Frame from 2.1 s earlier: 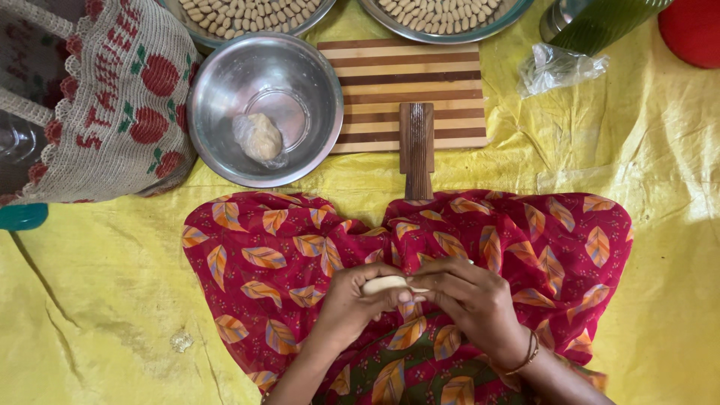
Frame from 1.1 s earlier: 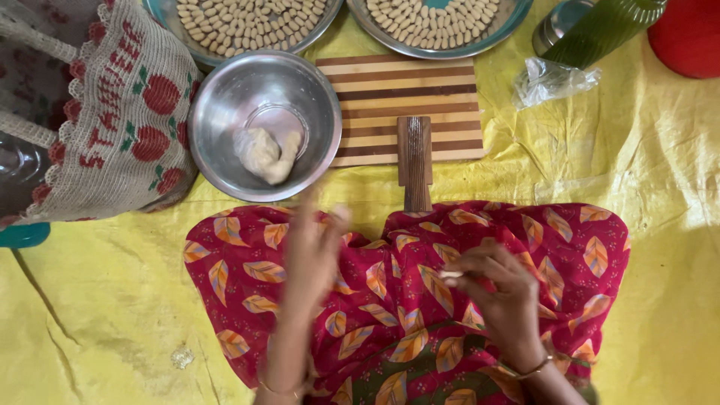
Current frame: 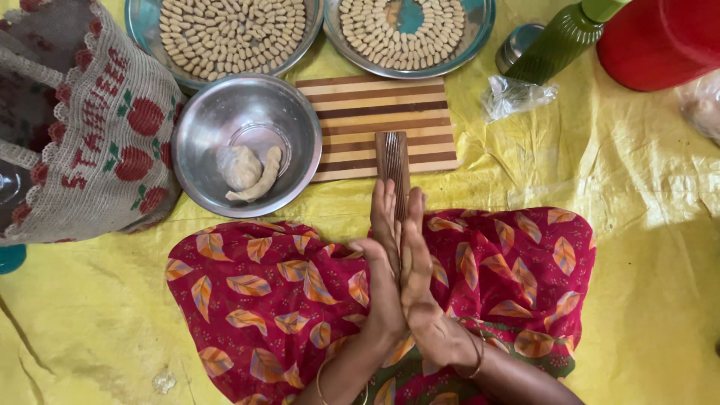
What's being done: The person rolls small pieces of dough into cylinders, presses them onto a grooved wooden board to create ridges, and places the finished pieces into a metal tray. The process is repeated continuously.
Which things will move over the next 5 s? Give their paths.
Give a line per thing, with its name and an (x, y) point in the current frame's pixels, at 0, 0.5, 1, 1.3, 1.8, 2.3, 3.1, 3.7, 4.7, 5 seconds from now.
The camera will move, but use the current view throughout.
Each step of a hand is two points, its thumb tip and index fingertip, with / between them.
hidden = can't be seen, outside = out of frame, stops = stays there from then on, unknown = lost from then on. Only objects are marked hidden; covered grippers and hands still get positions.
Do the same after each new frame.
small dough piece: hidden (407, 278) (403, 238) (402, 221) (410, 195) (397, 167) (396, 148) (408, 98) (415, 5) outside
left hand: (362, 246)/(385, 187) (359, 224)/(406, 183) (332, 199)/(377, 172) (391, 210)/(403, 208) (401, 209)/(391, 212) (405, 210)/(398, 211) (407, 211)/(401, 212) (389, 203)/(380, 191) (178, 152)/(179, 151) (191, 147)/(186, 143)
right hand: (424, 302)/(415, 227) (427, 236)/(413, 185) (391, 247)/(378, 233) (403, 226)/(400, 218) (409, 198)/(413, 190) (399, 179)/(399, 165) (399, 145)/(401, 142) (421, 94)/(416, 94) outside outside

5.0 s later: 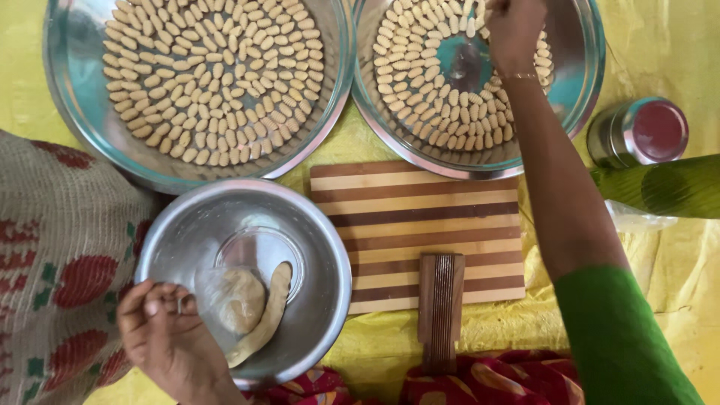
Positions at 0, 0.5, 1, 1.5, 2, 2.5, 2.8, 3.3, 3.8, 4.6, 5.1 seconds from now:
long dough rope: (270, 318) (281, 282) (283, 256) outside outside (361, 341) (348, 326) outside (407, 403) outside (265, 265)
small dough piece: hidden hidden hidden hidden hidden hidden hidden hidden hidden (494, 368) outside
left hand: (160, 299)/(153, 291) (279, 266)/(266, 258) (294, 269)/(276, 253) outside outside (343, 377)/(336, 357) (347, 393)/(338, 372) outside outside/(462, 384) outside outside
right hand: (493, 5)/(488, 6) (477, 289)/(474, 279) (456, 318)/(452, 303) outside outside (380, 366)/(370, 354) (371, 349)/(357, 335) outside outside (493, 370)/(491, 363) outside

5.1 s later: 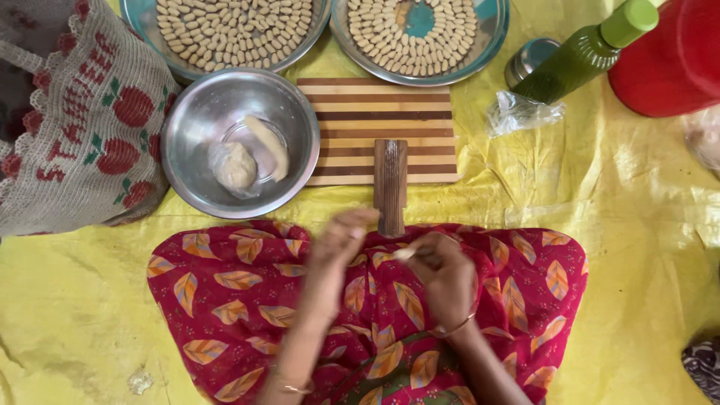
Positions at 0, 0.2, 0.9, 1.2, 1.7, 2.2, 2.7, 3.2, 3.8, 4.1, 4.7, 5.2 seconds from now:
grooved wooden paddle board: (390, 185) (390, 185) (390, 185) (390, 185) (390, 185) (389, 186) (389, 189) (389, 192) (388, 187) (389, 187) (380, 177) (380, 172)
small dough piece: (403, 254) (373, 282) (377, 270) (379, 266) (381, 259) (407, 227) (393, 178) (390, 171) (391, 154) (395, 144) (433, 36) (425, 5)
left hand: (364, 230)/(369, 210) (392, 255)/(392, 223) (347, 247)/(379, 187) (353, 236)/(385, 181) (336, 209)/(368, 191) (395, 222)/(389, 216) (402, 212)/(398, 212) (403, 218)/(399, 222) (403, 212)/(400, 213) (404, 216)/(396, 218) (386, 225)/(346, 217) (378, 246)/(346, 236)
right hand: (406, 261)/(408, 251) (415, 267)/(387, 264) (413, 316)/(408, 231) (429, 278)/(416, 206) (389, 262)/(370, 246) (407, 226)/(402, 218) (389, 183)/(390, 175) (390, 165)/(396, 161) (399, 153)/(395, 147) (397, 142)/(398, 137) (444, 34)/(440, 31) outside

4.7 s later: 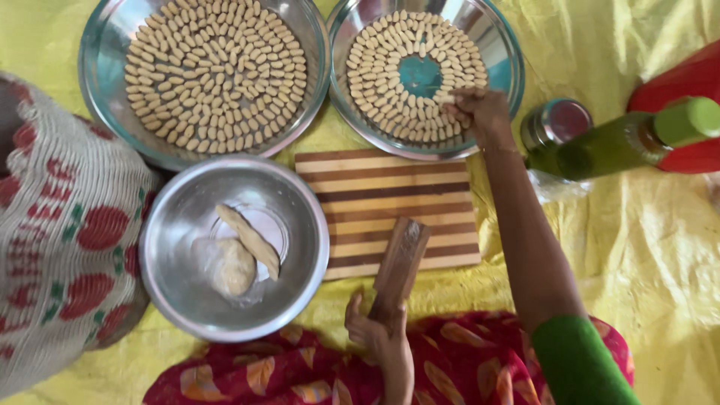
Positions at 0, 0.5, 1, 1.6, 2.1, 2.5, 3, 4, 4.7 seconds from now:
long dough rope: (252, 240) (252, 240) (252, 240) (251, 225) (298, 369) (398, 396) (384, 395) (382, 389) (252, 238)
small dough piece: (446, 99) (431, 60) (433, 61) (428, 62) (428, 62) hidden hidden hidden hidden
small dough piece: hidden hidden hidden hidden hidden hidden hidden (424, 348) (435, 327)
left hand: (402, 304)/(358, 296) (396, 329)/(358, 315) (395, 324)/(360, 313) (377, 300)/(365, 291) (382, 294)/(401, 289) (413, 337)/(431, 335) (417, 339)/(419, 330) (413, 338)/(412, 330) (360, 333)/(348, 300)
right hand: (455, 94)/(450, 90) (439, 43)/(439, 40) (447, 38)/(442, 37) (269, 256)/(273, 225) (351, 328)/(337, 314) (426, 359)/(422, 341) (428, 356)/(431, 348) (426, 349)/(424, 346) (437, 329)/(436, 321)

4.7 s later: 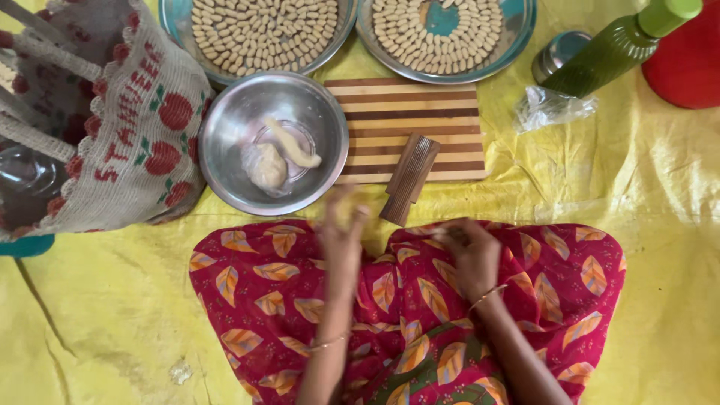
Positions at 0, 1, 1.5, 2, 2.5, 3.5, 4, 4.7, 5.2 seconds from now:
small dough piece: (439, 232) (401, 241) (382, 245) (424, 209) (420, 179) (425, 154) (462, 41) (455, 16) outside
left hand: (368, 209)/(360, 185) (359, 218)/(381, 182) (348, 208)/(394, 179) (406, 214)/(394, 209) (421, 221)/(414, 224) (420, 228)/(415, 229) (405, 227)/(392, 220) (392, 238)/(388, 232) (389, 221)/(390, 216)
right hand: (440, 234)/(439, 226) (383, 201)/(401, 172) (377, 215)/(384, 194) (423, 209)/(422, 202) (414, 186)/(419, 175) (426, 155)/(431, 150) (467, 41)/(463, 35) (461, 6)/(465, 3) (358, 109)/(350, 105)

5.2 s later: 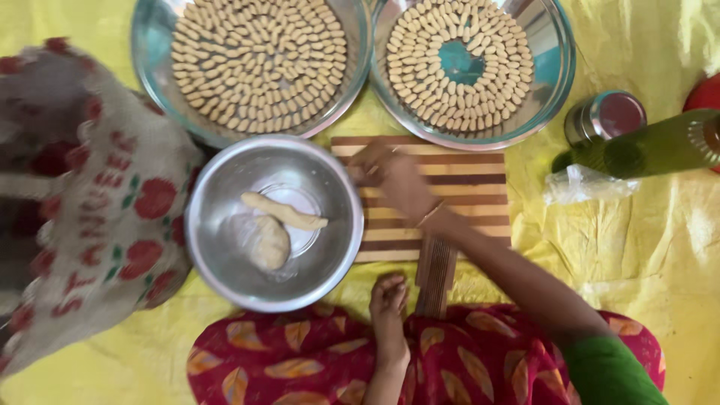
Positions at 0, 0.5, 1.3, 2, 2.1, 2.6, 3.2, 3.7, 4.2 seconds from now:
long dough rope: (283, 211) (285, 208) (402, 364) (395, 358) (376, 342) (298, 223) stops
small dough piece: hidden hidden hidden (458, 302) (481, 294) (410, 337) hidden hidden (408, 317)
left hand: (399, 286)/(400, 280) (405, 262)/(413, 261) (432, 321)/(440, 315) (421, 327)/(419, 318) (375, 318)/(371, 305) (415, 311)/(422, 275) (350, 308)/(380, 250) (354, 291)/(399, 248) (394, 267)/(396, 255)
right hand: (369, 171)/(361, 166) (292, 224)/(288, 212) (445, 337)/(444, 322) (465, 304)/(461, 296) (477, 297)/(473, 287) (417, 335)/(411, 326) (373, 334)/(377, 275) (360, 322)/(381, 267) (406, 317)/(403, 307)

